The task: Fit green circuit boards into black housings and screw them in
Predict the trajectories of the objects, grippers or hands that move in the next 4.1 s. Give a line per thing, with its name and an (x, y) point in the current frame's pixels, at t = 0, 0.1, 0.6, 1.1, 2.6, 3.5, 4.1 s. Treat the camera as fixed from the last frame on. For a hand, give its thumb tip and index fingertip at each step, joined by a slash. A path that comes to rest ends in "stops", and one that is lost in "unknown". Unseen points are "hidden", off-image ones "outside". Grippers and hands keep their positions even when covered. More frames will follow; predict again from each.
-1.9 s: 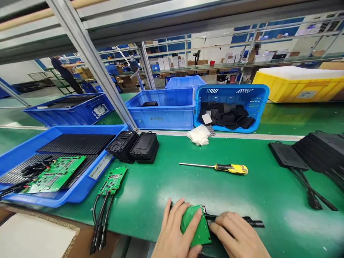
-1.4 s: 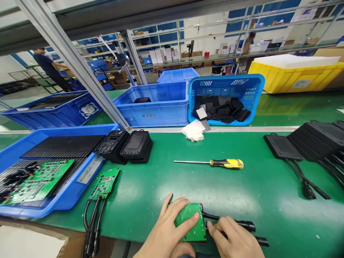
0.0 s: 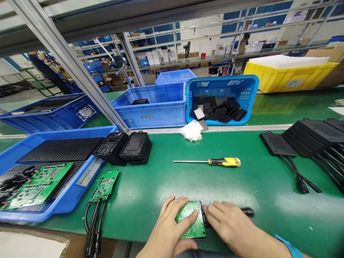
yellow and black screwdriver: (216, 162) (216, 162) (216, 162) (216, 162) (214, 155) (181, 210) (193, 227)
green circuit board with cables: (189, 220) (191, 218) (191, 217) (191, 219) (184, 217) (181, 218) (184, 215)
black plastic housing: (190, 222) (191, 220) (189, 219) (191, 221) (184, 219) (180, 221) (183, 219)
left hand: (197, 246)/(196, 213) (198, 243)/(197, 211) (197, 246)/(201, 220) (198, 227)/(201, 221) (198, 225)/(199, 223) (200, 232)/(201, 223) (201, 232)/(201, 219)
right hand: (210, 217)/(205, 218) (209, 213)/(205, 213) (212, 221)/(205, 220) (210, 217)/(204, 220) (209, 166)/(215, 163) (170, 204)/(168, 205) (180, 227)/(178, 227)

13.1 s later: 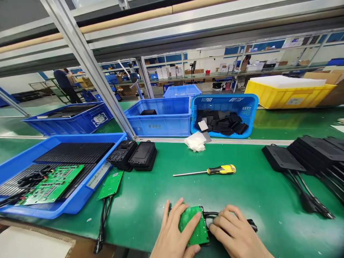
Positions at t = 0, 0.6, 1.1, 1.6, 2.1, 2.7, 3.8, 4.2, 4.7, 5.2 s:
yellow and black screwdriver: (214, 171) (214, 171) (214, 171) (214, 171) (214, 171) (214, 171) (214, 171) (214, 171) (210, 172) (197, 204)
green circuit board with cables: (193, 226) (193, 225) (193, 225) (194, 225) (193, 225) (193, 223) (192, 223) (191, 224) (186, 219) (184, 222)
black plastic housing: (192, 229) (192, 228) (193, 228) (194, 227) (193, 228) (190, 225) (191, 226) (191, 226) (186, 221) (183, 224)
left hand: (196, 241)/(199, 215) (197, 256)/(198, 218) outside/(199, 218) outside/(200, 217) outside/(200, 217) (198, 236)/(202, 222) outside/(203, 228) outside/(202, 227) (202, 240)/(203, 226) (200, 242)/(203, 227)
right hand: (220, 232)/(210, 231) (217, 225)/(210, 227) (213, 225)/(211, 232) (212, 218)/(211, 220) (210, 218)/(219, 223) (215, 231)/(206, 230) (210, 227)/(202, 225) (197, 245)/(198, 224) (215, 177)/(209, 170) (187, 198)/(190, 202)

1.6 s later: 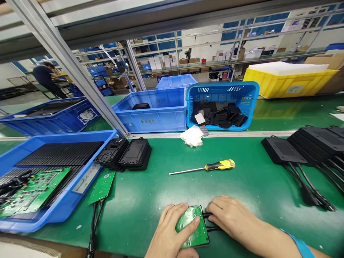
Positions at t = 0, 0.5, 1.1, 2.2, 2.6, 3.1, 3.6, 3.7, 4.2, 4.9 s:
yellow and black screwdriver: (212, 167) (212, 167) (212, 167) (212, 167) (212, 167) (208, 169) (194, 209) (192, 198) (181, 243) (216, 245)
green circuit board with cables: (192, 226) (191, 227) (191, 226) (190, 226) (189, 227) (184, 221) (181, 224) (182, 223) (182, 220) (182, 226)
black plastic housing: (192, 229) (191, 229) (188, 227) (189, 228) (189, 228) (184, 223) (180, 227) (181, 226) (181, 224) (182, 228)
left hand: outside/(198, 218) outside/(198, 218) (196, 238)/(201, 224) outside/(201, 230) outside/(200, 229) (201, 244)/(202, 228) (198, 246)/(201, 229) (199, 246)/(201, 229) (199, 249)/(202, 230) outside/(192, 213)
right hand: (211, 217)/(210, 219) (209, 218)/(218, 223) (214, 234)/(205, 232) (210, 231)/(201, 227) (196, 254)/(196, 226) (213, 174)/(207, 166) (184, 202)/(187, 207) (181, 200)/(183, 204) (165, 237)/(163, 241) (204, 245)/outside

